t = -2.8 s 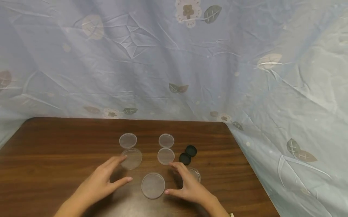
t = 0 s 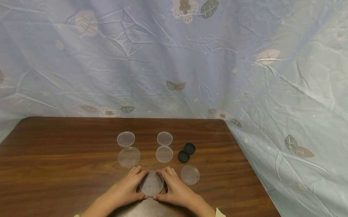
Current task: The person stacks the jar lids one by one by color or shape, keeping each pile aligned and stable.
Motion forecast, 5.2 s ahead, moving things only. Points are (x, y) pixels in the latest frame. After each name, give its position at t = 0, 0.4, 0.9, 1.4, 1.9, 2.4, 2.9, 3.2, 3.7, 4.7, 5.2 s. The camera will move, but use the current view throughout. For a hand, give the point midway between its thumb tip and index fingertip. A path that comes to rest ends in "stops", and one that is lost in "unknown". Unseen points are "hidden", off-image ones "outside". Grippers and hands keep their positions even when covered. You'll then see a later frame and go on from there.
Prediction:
large clear plastic lid: (151, 184) (151, 184) (139, 187) (119, 191) (106, 195) (101, 196) stops
left hand: (149, 184) (148, 183) (137, 186) (117, 190) (103, 194) (98, 196) (99, 197) (99, 197) (99, 197) (98, 185) (109, 163)
right hand: (154, 183) (154, 183) (142, 185) (122, 190) (111, 194) (106, 195) (106, 195) (106, 196) (106, 195) (115, 187) (132, 162)

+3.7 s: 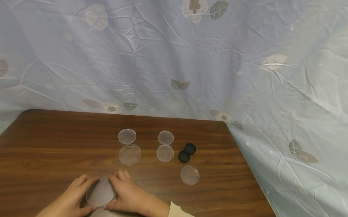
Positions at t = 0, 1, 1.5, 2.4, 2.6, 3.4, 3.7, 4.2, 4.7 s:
large clear plastic lid: (130, 154) (130, 154) (130, 154) (130, 155) (130, 155) (130, 155) (130, 155) (128, 158) (120, 167)
left hand: (98, 194) (98, 181) (110, 159) (125, 155) (126, 155) (125, 155) (125, 156) (125, 157) (115, 166)
right hand: (106, 191) (115, 184) (133, 159) (135, 155) (135, 155) (133, 155) (133, 156) (132, 158) (123, 166)

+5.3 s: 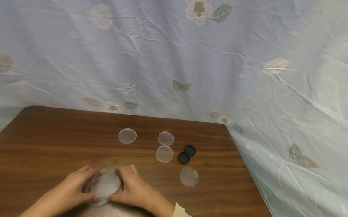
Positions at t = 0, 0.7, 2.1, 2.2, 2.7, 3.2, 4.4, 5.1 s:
large clear plastic lid: (106, 183) (100, 188) stops
left hand: (101, 183) (94, 190) (95, 190) (95, 190) (94, 191) (94, 191) (103, 148) (117, 140)
right hand: (111, 182) (105, 188) (105, 188) (105, 188) (105, 188) (106, 187) (131, 152) (136, 143)

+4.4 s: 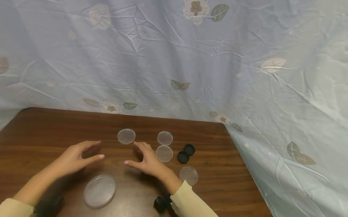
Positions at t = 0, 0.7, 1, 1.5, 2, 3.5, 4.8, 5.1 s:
medium clear plastic lid: (126, 136) (126, 136) (126, 136) (127, 137) (128, 137) (128, 139) (130, 148) (130, 152)
left hand: (103, 149) (116, 140) (120, 138) (123, 137) (125, 137) (125, 140) (126, 149) (127, 153)
right hand: (130, 152) (135, 143) (135, 139) (132, 137) (132, 137) (131, 140) (133, 149) (134, 154)

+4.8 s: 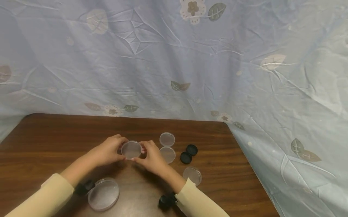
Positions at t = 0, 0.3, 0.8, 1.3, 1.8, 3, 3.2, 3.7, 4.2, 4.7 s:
medium clear plastic lid: (132, 150) (132, 154) (136, 163) (140, 171) (143, 179) (151, 185) stops
left hand: (128, 151) (129, 156) (133, 164) (137, 172) (139, 180) (147, 185) (147, 186) (147, 187) (147, 188) (149, 185)
right hand: (135, 151) (136, 156) (140, 164) (144, 172) (147, 181) (155, 186) stops

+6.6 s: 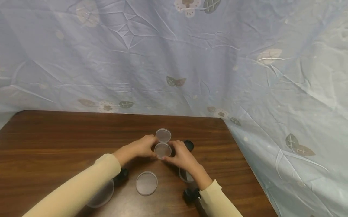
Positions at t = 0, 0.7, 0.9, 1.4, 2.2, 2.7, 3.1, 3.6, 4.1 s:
medium clear plastic lid: (163, 151) (162, 151) (161, 151) (161, 150) (161, 149) (159, 152) (155, 159) (150, 171) (148, 179)
left hand: (158, 150) (158, 152) (157, 152) (157, 152) (157, 151) (156, 152) (151, 159) (148, 171) (146, 178)
right hand: (164, 151) (162, 151) (161, 151) (161, 151) (161, 149) (160, 152) (156, 159) (152, 170) (148, 178)

